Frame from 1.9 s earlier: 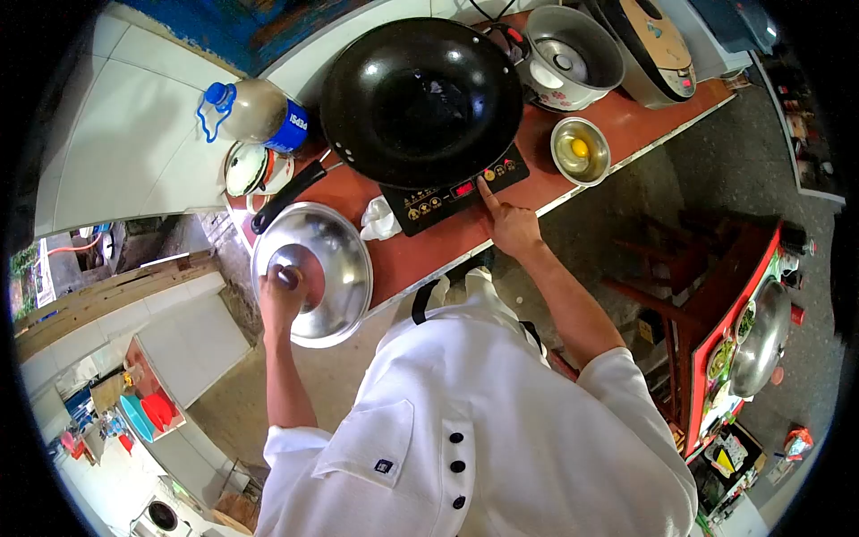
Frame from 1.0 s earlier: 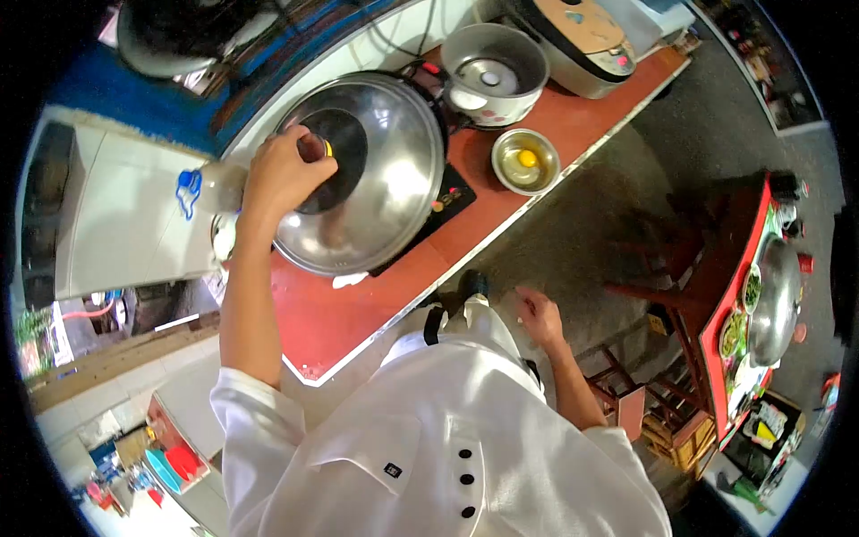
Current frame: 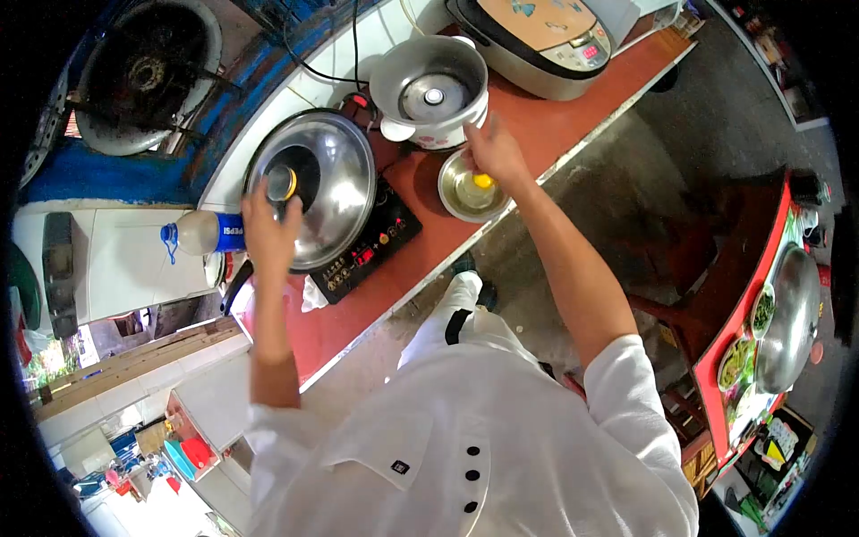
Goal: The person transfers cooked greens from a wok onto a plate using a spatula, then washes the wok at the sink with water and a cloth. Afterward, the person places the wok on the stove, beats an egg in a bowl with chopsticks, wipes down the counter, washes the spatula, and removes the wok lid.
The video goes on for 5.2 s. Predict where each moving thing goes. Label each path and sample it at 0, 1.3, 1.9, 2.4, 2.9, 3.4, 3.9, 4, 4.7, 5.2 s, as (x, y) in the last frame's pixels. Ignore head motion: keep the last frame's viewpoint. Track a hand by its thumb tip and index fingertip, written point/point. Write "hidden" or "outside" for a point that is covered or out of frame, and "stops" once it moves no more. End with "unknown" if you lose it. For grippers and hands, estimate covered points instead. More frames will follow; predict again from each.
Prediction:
pair of black chopsticks: hidden hidden hidden hidden hidden hidden hidden hidden outside (598, 137)
left hand: (297, 201)/(266, 179) (488, 246)/(490, 249) (627, 111)/(615, 109) unknown
right hand: (467, 128)/(478, 123) (649, 198)/(652, 189) (695, 10)/outside unknown

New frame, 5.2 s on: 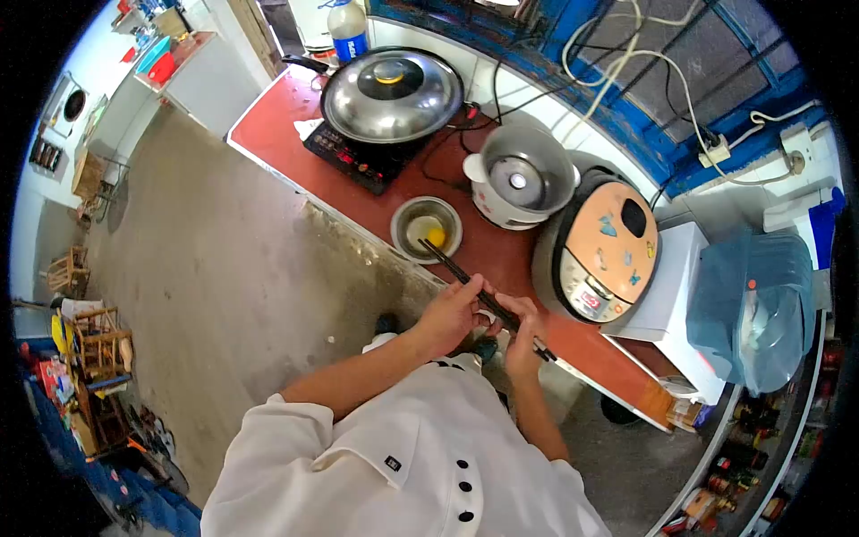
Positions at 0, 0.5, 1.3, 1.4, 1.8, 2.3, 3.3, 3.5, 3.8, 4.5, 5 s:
small steel bowl with egg: (425, 230) (428, 230) (377, 241) (372, 245) (364, 244) (317, 207) (319, 192) (332, 195) (352, 204) (397, 220) (403, 220)
pair of black chopsticks: (486, 299) (445, 268) (451, 267) (445, 266) (423, 279) (350, 246) (356, 228) (368, 237) (406, 256) (447, 271) (445, 288)
left hand: (479, 277)/(490, 293) (404, 246)/(399, 231) (357, 264)/(359, 239) (351, 268)/(353, 242) (345, 267)/(345, 239) (294, 224)/(302, 199) (291, 203)/(304, 184) (305, 206)/(317, 187) (325, 213)/(337, 190) (373, 224)/(387, 203) (379, 221)/(394, 203)
right hand: (520, 316)/(503, 297) (450, 278)/(451, 270) (482, 259)/(466, 261) (475, 262)/(461, 264) (453, 268)/(442, 270) (377, 241)/(372, 244) (369, 233)/(366, 234) (386, 239)/(382, 241) (424, 253)/(418, 253) (455, 280)/(448, 277) (464, 288)/(457, 283)

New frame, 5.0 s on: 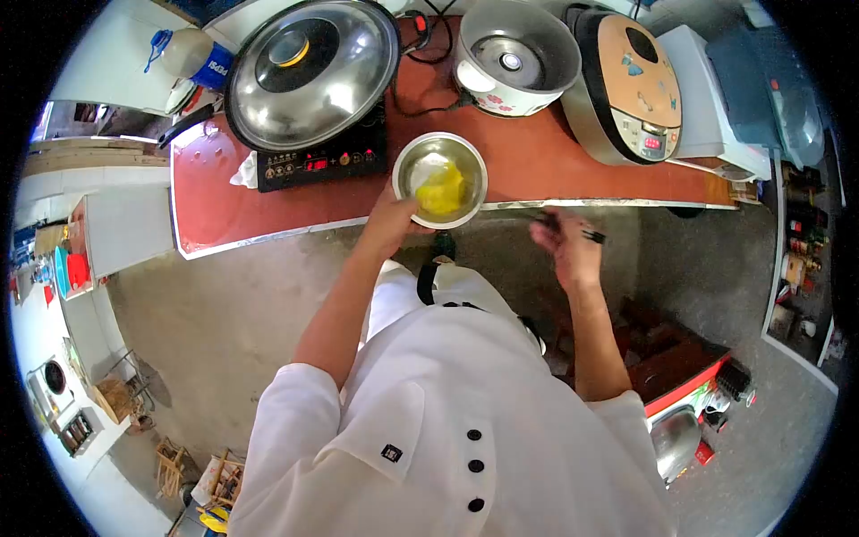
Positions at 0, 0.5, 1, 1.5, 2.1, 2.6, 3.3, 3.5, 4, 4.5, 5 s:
pair of black chopsticks: (544, 222) (524, 220) (518, 225) (513, 226) (527, 204) (522, 215) (514, 221) (534, 215) (514, 220) (517, 220) (531, 217)
left hand: (424, 201)/(417, 170) (425, 198)/(419, 170) (426, 201)/(423, 172) (424, 200)/(422, 174) (418, 199)/(419, 176) (415, 199)/(417, 176) (420, 198)/(422, 177) (419, 195)/(422, 175) (419, 189)/(420, 170) (420, 184)/(420, 169) (415, 192)/(420, 171)
right hand: (564, 210)/(549, 207) (559, 207)/(546, 207) (556, 209)/(540, 211) (543, 214)/(530, 213) (548, 206)/(537, 206) (546, 203)/(536, 203) (549, 206)/(539, 207) (551, 204)/(541, 205) (538, 208)/(526, 211) stops

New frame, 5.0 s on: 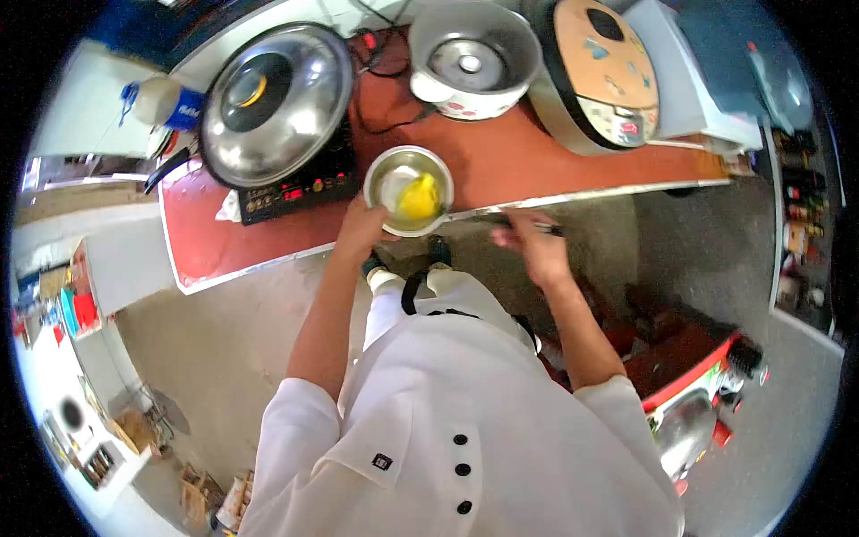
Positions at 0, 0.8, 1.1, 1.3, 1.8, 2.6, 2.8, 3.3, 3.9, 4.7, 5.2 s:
small steel bowl with egg: (408, 191) (425, 192) (423, 180) (420, 177) (438, 178) (466, 182) (435, 178) (423, 174) (418, 184) (429, 182) (433, 181)
pair of black chopsticks: (502, 223) (492, 228) (496, 215) (496, 220) (494, 223) (476, 225) (504, 220) (503, 201) (490, 212) (509, 211) (495, 213)
left hand: (386, 211)/(390, 189) (393, 213)/(395, 190) (395, 205)/(391, 184) (390, 206)/(391, 193) (403, 206)/(415, 210) (436, 213)/(450, 217) (403, 206)/(417, 210) (398, 193)/(392, 185) (390, 202)/(388, 188) (399, 198)/(396, 188) (399, 197)/(400, 188)
right hand: (514, 214)/(502, 216) (509, 214)/(499, 215) (503, 214)/(496, 211) (499, 222)/(497, 213) (492, 226)/(488, 218) (473, 252)/(471, 246) (497, 229)/(494, 223) (512, 207)/(504, 198) (517, 200)/(506, 202) (524, 198)/(513, 198) (528, 197)/(516, 196)

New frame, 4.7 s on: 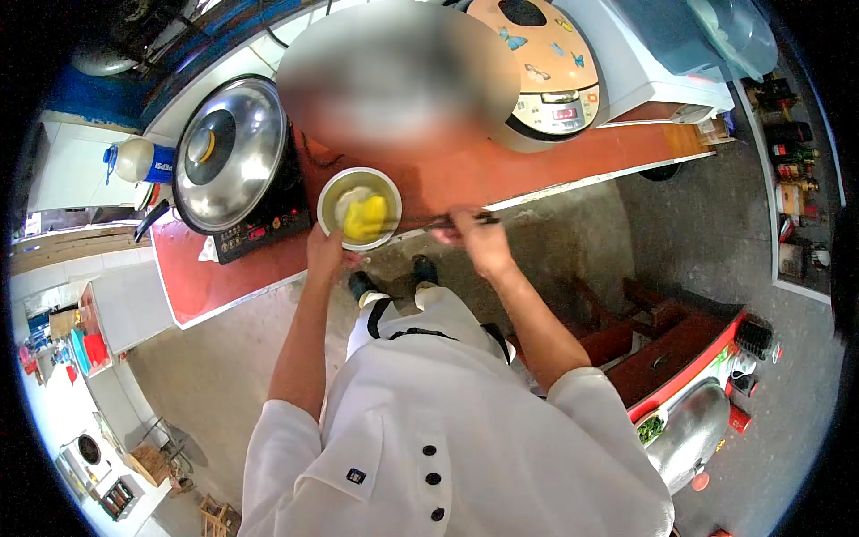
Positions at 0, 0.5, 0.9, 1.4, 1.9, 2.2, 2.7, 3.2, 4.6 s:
pair of black chopsticks: (440, 224) (428, 228) (428, 220) (426, 223) (422, 212) (409, 217) (403, 239) (369, 241) (402, 254)
left hand: (340, 226)/(340, 217) (341, 225)/(343, 217) (340, 222)/(339, 215) (337, 224)/(338, 213) (343, 223)/(342, 212) (346, 223)/(346, 214) (346, 223)/(349, 216) (299, 258)/(310, 248) (213, 143)/(205, 121)
right hand: (453, 209)/(444, 210) (458, 206)/(447, 208) (459, 201)/(450, 204) (455, 203)/(446, 203) (448, 198)/(441, 205) (437, 200)/(428, 205) (428, 229)/(424, 230) (390, 247)/(387, 243) (422, 256)/(416, 250)

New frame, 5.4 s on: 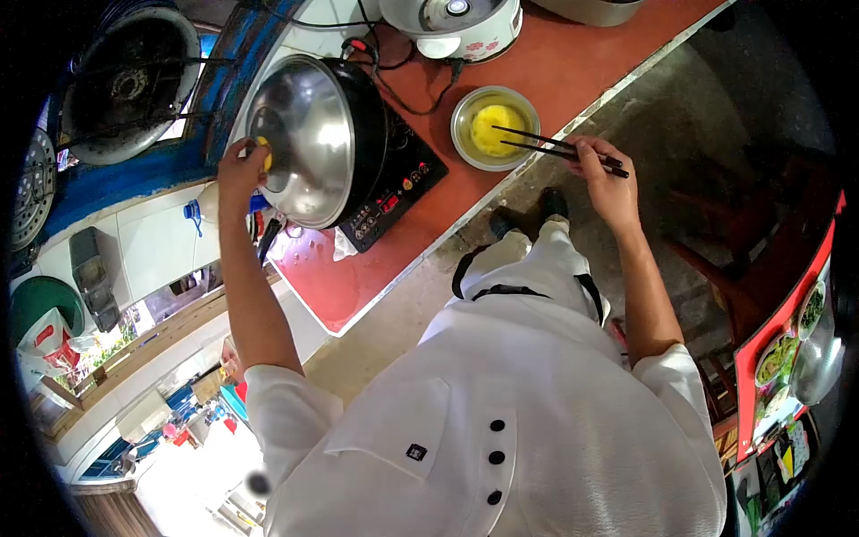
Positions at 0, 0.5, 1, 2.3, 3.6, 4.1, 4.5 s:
steel wok lid with knob: (302, 141) (325, 142) (329, 150) stops
pair of black chopsticks: (561, 150) (568, 153) (560, 142) (590, 159) (514, 183) (539, 148) (565, 164)
left hand: (264, 144)/(255, 140) (297, 135)/(282, 133) (283, 175)/(283, 180) (345, 233)/(353, 231) (354, 270)/(357, 263) (419, 244)/(427, 236) (482, 168)/(494, 169)
right hand: (583, 143)/(571, 140) (589, 146)/(576, 145) (579, 138)/(569, 135) (585, 148)/(579, 143) (535, 181)/(532, 170) (557, 148)/(552, 145) (559, 164)/(556, 155)

